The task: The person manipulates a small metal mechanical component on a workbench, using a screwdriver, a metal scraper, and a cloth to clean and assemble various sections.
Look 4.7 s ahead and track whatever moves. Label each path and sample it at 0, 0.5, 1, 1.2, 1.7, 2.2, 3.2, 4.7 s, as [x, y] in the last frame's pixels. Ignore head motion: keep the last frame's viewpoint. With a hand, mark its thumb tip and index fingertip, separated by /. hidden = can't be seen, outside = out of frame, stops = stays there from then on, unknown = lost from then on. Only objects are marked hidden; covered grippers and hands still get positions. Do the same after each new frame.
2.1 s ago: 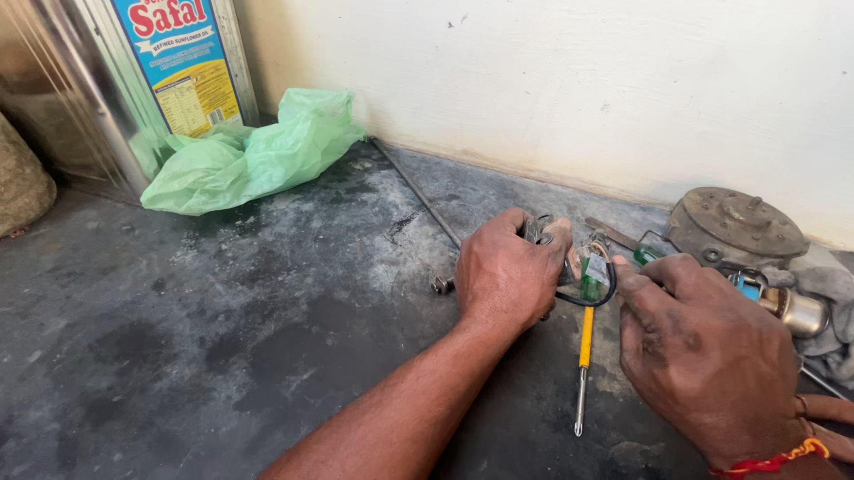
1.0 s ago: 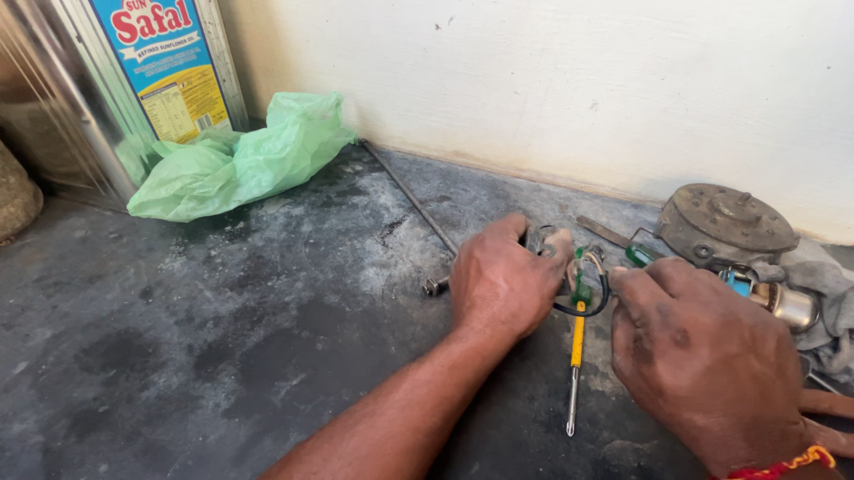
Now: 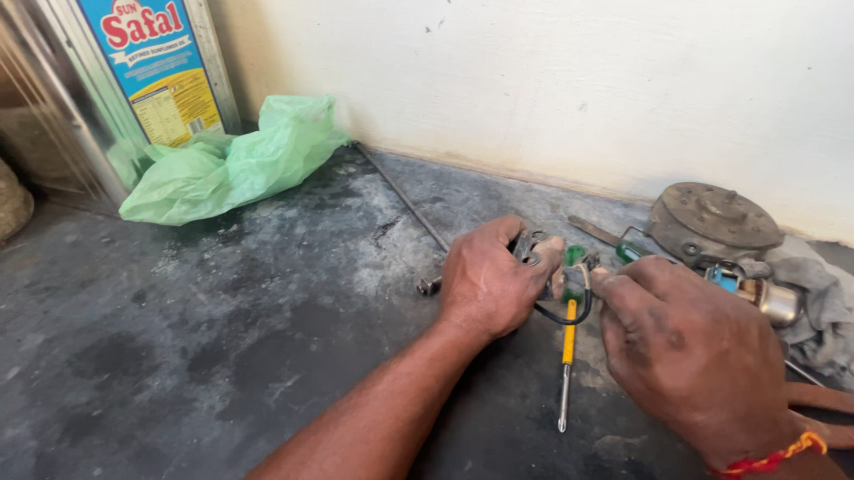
cylindrical metal valve with black wire and connector: [536, 256] [529, 258] [537, 271] [551, 287] [540, 304] [522, 282] [509, 254] [508, 266]
flat metal scraper blade: [580, 277] [626, 299] [674, 306] [668, 304] [652, 297] [653, 281] [608, 301] [646, 215]
left hand: [562, 246]/[521, 261] [552, 246]/[517, 255] [562, 258]/[541, 270] [576, 281]/[551, 275] [574, 285]/[548, 239] [535, 252]/[462, 203] [529, 249]/[481, 178] [528, 221]/[518, 206]
right hand: [609, 316]/[603, 282] [621, 317]/[617, 283] [671, 273]/[654, 264] [620, 271]/[608, 300] [605, 297]/[604, 304] [588, 305]/[596, 288] [561, 332]/[570, 312] [625, 276]/[616, 281]

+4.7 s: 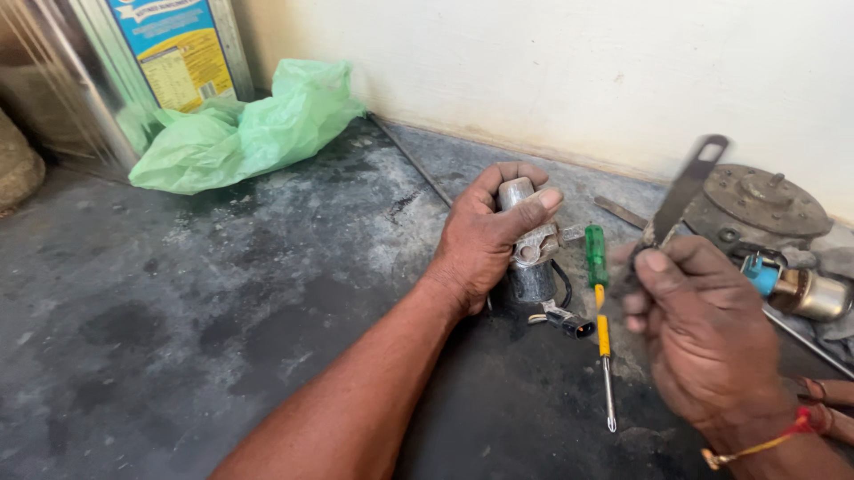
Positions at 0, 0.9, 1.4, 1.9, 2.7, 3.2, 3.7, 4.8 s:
cylindrical metal valve with black wire and connector: [528, 245] [531, 249] [537, 248] [536, 251] [537, 253] stops
flat metal scraper blade: [683, 193] [652, 294] [647, 297] [621, 304] [655, 288] [650, 303] [589, 311] [614, 284]
left hand: [554, 198]/[542, 182] [564, 206]/[550, 184] [577, 212]/[558, 187] [578, 218]/[564, 184] [572, 218]/[563, 187] [573, 221]/[565, 189] [582, 230]/[575, 194] [575, 224]/[570, 191]
right hand: [656, 259]/[646, 264] [606, 305]/[612, 285] [596, 312]/[602, 288] [588, 320]/[583, 299] [592, 313]/[595, 293] [589, 316]/[584, 298] [566, 329]/[568, 309] [641, 314]/[623, 290]

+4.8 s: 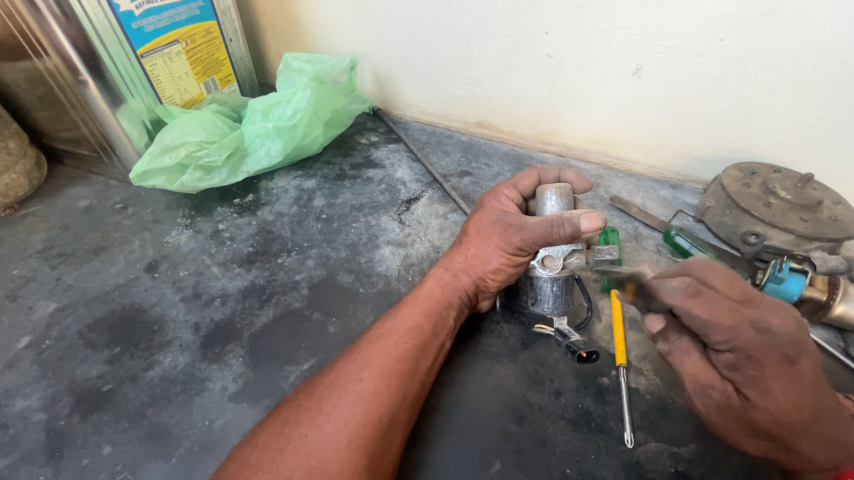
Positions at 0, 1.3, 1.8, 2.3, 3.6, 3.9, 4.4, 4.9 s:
cylindrical metal valve with black wire and connector: [554, 259] [549, 253] [549, 259] [562, 240] [559, 237] [559, 227] [565, 227] [573, 225]
flat metal scraper blade: [631, 287] [592, 314] [591, 315] [720, 251] [658, 280] [627, 345] [635, 297] [604, 324]
left hand: [593, 224]/[586, 189] [587, 216]/[579, 183] [596, 229]/[581, 191] [624, 240]/[606, 190] [607, 238]/[585, 175] [607, 237]/[574, 175] [594, 229]/[562, 174] [595, 235]/[566, 160]
right hand: [660, 319]/[641, 293] [649, 339]/[625, 301] [639, 338]/[612, 306] [680, 278]/[673, 267] [603, 304]/[595, 293] [592, 339]/[575, 318] [592, 312]/[583, 294] [605, 333]/[584, 302]

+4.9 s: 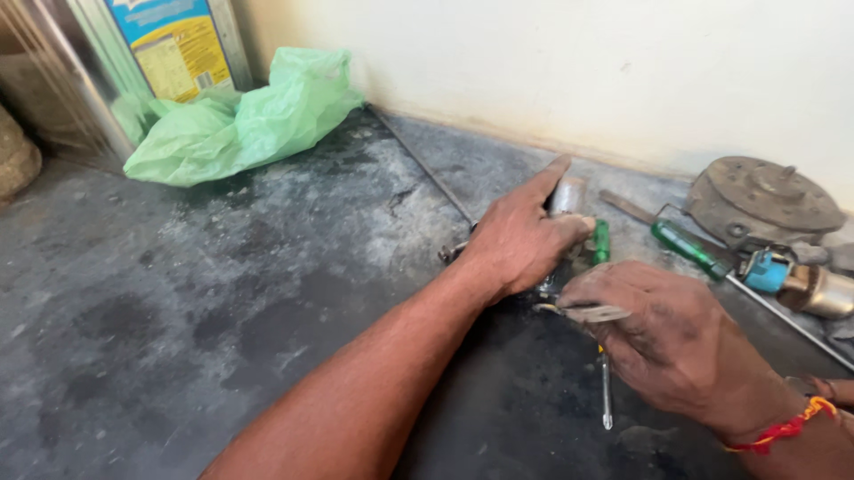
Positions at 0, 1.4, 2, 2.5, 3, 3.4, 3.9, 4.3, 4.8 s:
cylindrical metal valve with black wire and connector: [564, 217] [561, 230] [560, 238] [557, 232] [556, 233] [552, 247] [535, 230] [519, 229] [533, 237]
flat metal scraper blade: [594, 313] [630, 307] [661, 294] [666, 328] [649, 336] [748, 271] [702, 278] [669, 264] [669, 327]
left hand: [586, 226]/[558, 153] [586, 226]/[550, 166] [587, 225]/[549, 165] [586, 226]/[548, 166] [584, 227]/[545, 167] [568, 232]/[559, 166] [539, 177]/[521, 149] [493, 164]/[490, 157] [513, 171]/[514, 186]
right hand: [595, 322]/[574, 291] [595, 315]/[584, 296] [624, 306]/[625, 301] [603, 335]/[586, 306] [607, 338]/[586, 302] [671, 295]/[662, 274] [618, 290]/[616, 283] [599, 292]/[590, 287] [598, 298]/[601, 280]

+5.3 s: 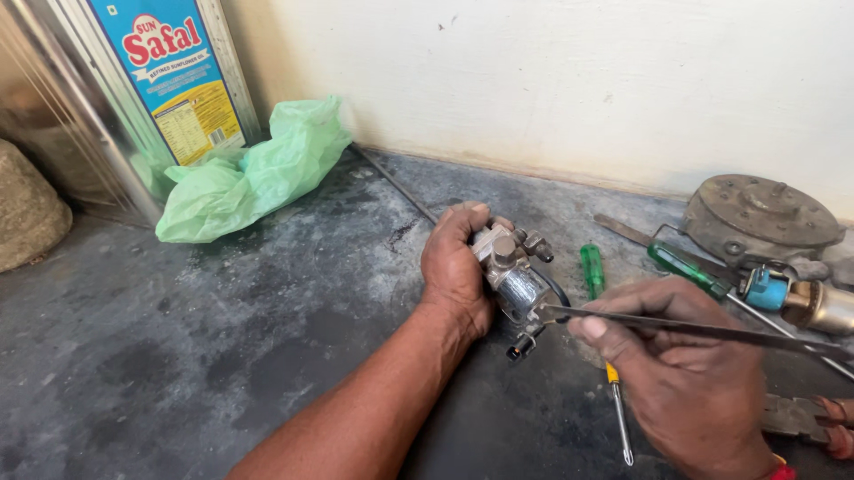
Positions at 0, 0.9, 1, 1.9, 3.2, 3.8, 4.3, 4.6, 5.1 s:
cylindrical metal valve with black wire and connector: [511, 269] [517, 271] [519, 272] [526, 279] [517, 271] stops
flat metal scraper blade: [694, 331] [656, 324] [658, 321] [656, 343] [691, 314] [658, 308] [648, 310] [649, 306] [646, 317]
left hand: [480, 208]/[485, 209] [483, 212]/[484, 216] [484, 212]/[488, 216] [500, 212]/[501, 218] [489, 212]/[488, 216] stops
right hand: [589, 318]/[598, 305] [585, 317]/[585, 308] [584, 317]/[579, 309] [575, 351]/[576, 326] [594, 324]/[599, 310] [588, 314]/[589, 291] [582, 320]/[576, 302] [580, 316]/[572, 299] [575, 330]/[571, 312]

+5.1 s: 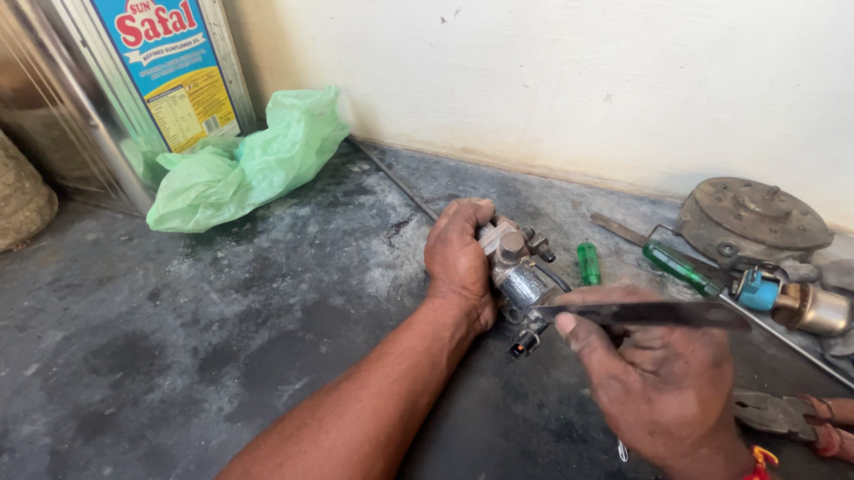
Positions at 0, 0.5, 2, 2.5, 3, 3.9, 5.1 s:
cylindrical metal valve with black wire and connector: [515, 265] [518, 265] [525, 265] [536, 267] [544, 255] [557, 262] [557, 266]
flat metal scraper blade: [643, 313] [667, 307] [687, 308] [679, 295] [660, 311] [677, 304] [641, 337]
left hand: [482, 207]/[487, 208] [486, 205]/[486, 213] [503, 201]/[509, 211] [560, 235]/[521, 181] [595, 256]/[543, 184] [555, 222]/[574, 227] [553, 224]/[565, 241]
right hand: [573, 326]/[569, 308] [593, 314]/[591, 296] [608, 313]/[611, 302] [594, 322]/[593, 311] [590, 327]/[598, 313] [594, 319]/[596, 307] [575, 339]/[575, 318]

